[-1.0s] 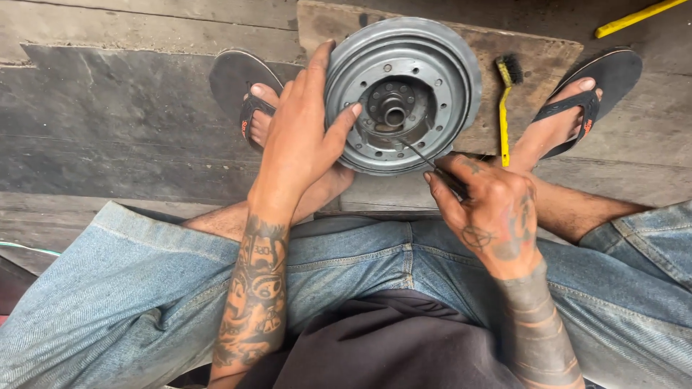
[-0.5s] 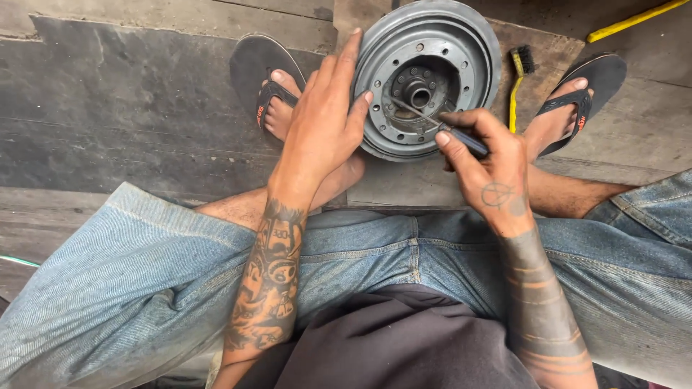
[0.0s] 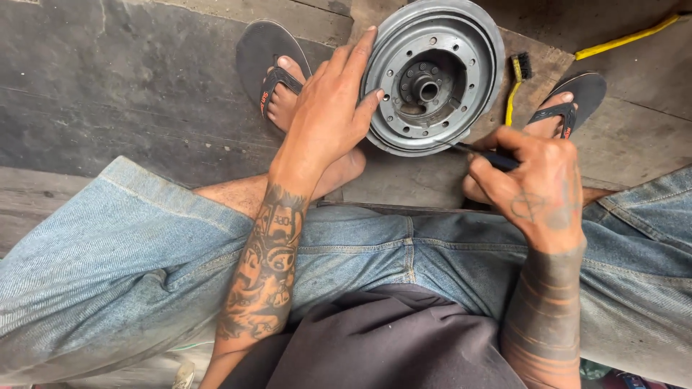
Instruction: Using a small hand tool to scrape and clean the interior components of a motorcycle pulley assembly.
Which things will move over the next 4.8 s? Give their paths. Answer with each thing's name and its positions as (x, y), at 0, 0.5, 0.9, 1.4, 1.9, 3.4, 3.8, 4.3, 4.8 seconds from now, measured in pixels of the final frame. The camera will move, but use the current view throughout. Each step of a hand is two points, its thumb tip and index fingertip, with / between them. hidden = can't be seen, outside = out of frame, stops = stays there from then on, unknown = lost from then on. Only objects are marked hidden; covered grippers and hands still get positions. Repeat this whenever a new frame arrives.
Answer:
dark-handled small screwdriver: (480, 153) (478, 155) (472, 161) (485, 144) (487, 130) (478, 151) (473, 158) (469, 155) (472, 147)
right hand: (476, 168)/(485, 154) (473, 161)/(479, 159) (474, 171)/(473, 159) (485, 158)/(489, 142) (472, 131)/(468, 130) (458, 153)/(454, 149) (451, 160)/(446, 154) (449, 154)/(450, 151) (452, 147)/(453, 145)

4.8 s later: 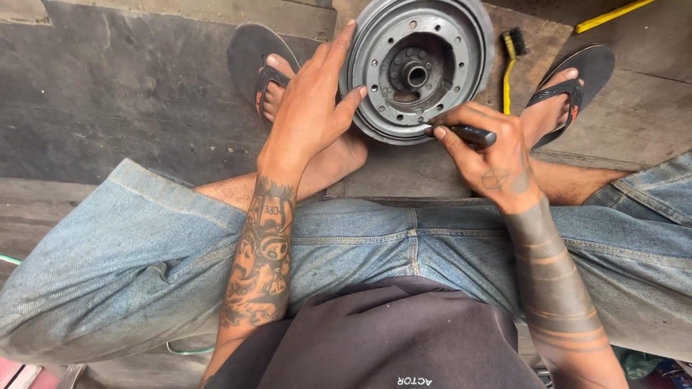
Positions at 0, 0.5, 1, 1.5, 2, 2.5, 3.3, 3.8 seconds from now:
dark-handled small screwdriver: (458, 131) (467, 136) (465, 137) (515, 130) (555, 141) (616, 109) (515, 92) (531, 80)
round metal pulley assembly: (417, 67) (423, 63) (418, 68) (435, 69) (445, 104) (420, 96) (407, 50) (408, 46)
left hand: (358, 95)/(350, 23) (360, 92)/(352, 21) (363, 92)/(347, 25) (377, 92)/(372, 21) (479, 178)/(474, 165) (439, 151)/(409, 148) (351, 35)/outside (352, 33)/outside
right hand: (438, 133)/(440, 131) (445, 139)/(441, 132) (445, 138)/(442, 138) (488, 131)/(477, 134) (541, 136)/(526, 133) (656, 81)/(622, 89) (496, 99)/(496, 98) (508, 78)/(507, 75)

